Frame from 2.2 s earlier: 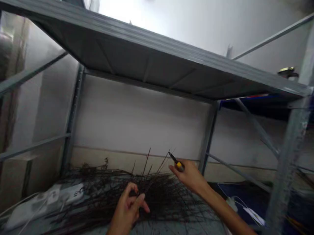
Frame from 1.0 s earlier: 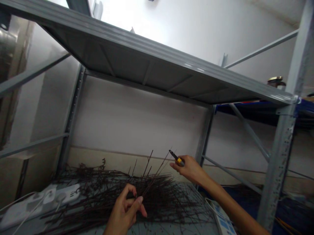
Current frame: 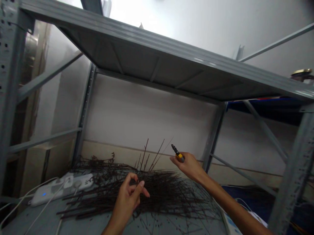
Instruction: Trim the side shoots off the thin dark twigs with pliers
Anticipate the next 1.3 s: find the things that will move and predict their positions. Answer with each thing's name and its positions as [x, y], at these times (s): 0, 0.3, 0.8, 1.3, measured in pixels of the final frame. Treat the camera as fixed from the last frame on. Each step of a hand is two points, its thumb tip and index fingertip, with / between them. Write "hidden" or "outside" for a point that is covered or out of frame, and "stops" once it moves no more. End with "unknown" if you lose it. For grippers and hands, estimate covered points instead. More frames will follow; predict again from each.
yellow and grey pliers: [180, 156] [168, 166] [166, 168] [166, 170]
right hand: [172, 157]/[178, 164] [161, 170]/[168, 175] [159, 168]/[165, 176] [157, 171]/[167, 181]

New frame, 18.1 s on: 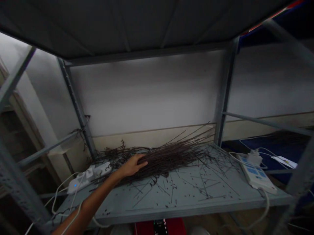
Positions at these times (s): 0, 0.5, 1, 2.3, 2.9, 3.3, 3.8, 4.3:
yellow and grey pliers: hidden hidden hidden [154, 189] [145, 217] [159, 224] [153, 200] [157, 189]
small bunch of thin dark twigs: [157, 149] [151, 138] [157, 131] [139, 181] [126, 198] [138, 209] [130, 194] [137, 186]
left hand: [148, 163]/[148, 157] [138, 145]/[140, 143] [150, 155]/[149, 153] [138, 197]/[138, 190] [116, 201]/[113, 194] [115, 199]/[118, 188] [130, 200]/[127, 192] [136, 189]/[136, 185]

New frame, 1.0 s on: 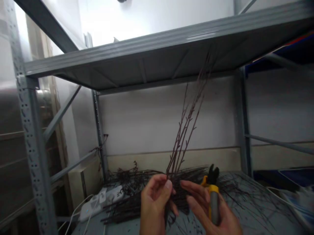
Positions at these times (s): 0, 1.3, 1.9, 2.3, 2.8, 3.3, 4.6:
yellow and grey pliers: hidden [178, 227] outside outside outside [179, 229] [181, 224]
small bunch of thin dark twigs: [177, 157] [159, 214] [149, 232] outside [152, 229] [156, 220] [162, 217]
left hand: [172, 183]/[169, 179] [158, 234]/[158, 226] [139, 234]/[134, 225] [140, 231]/[140, 218] outside/[147, 226] [155, 224]/[154, 219] outside

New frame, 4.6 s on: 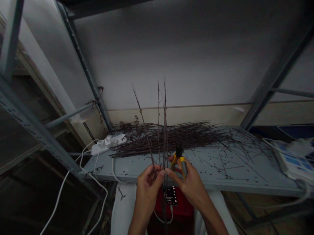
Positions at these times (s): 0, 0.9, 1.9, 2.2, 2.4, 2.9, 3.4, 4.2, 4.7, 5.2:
yellow and grey pliers: [180, 161] [178, 160] [190, 169] [185, 168] [183, 167] [183, 152] [183, 152] [186, 138] [181, 142] [178, 150]
small bunch of thin dark twigs: [162, 155] [162, 155] [167, 153] [162, 153] [159, 149] [162, 148] [164, 149] [168, 145] [161, 146] [159, 150]
left hand: [166, 171]/[164, 171] [166, 164]/[168, 163] [170, 166]/[176, 167] [164, 167]/[169, 166] [160, 164]/[166, 162] [164, 166]/[169, 162] [165, 168]/[170, 164] [167, 167]/[169, 161] [167, 164]/[167, 163] [165, 164]/[164, 163]
right hand: [168, 168]/[170, 160] [168, 165]/[179, 157] [187, 176]/[183, 156] [183, 172]/[180, 157] [180, 170]/[180, 162] [168, 157]/[174, 153] [169, 156]/[175, 147] [171, 148]/[177, 145] [169, 152]/[174, 149] [166, 156]/[171, 154]

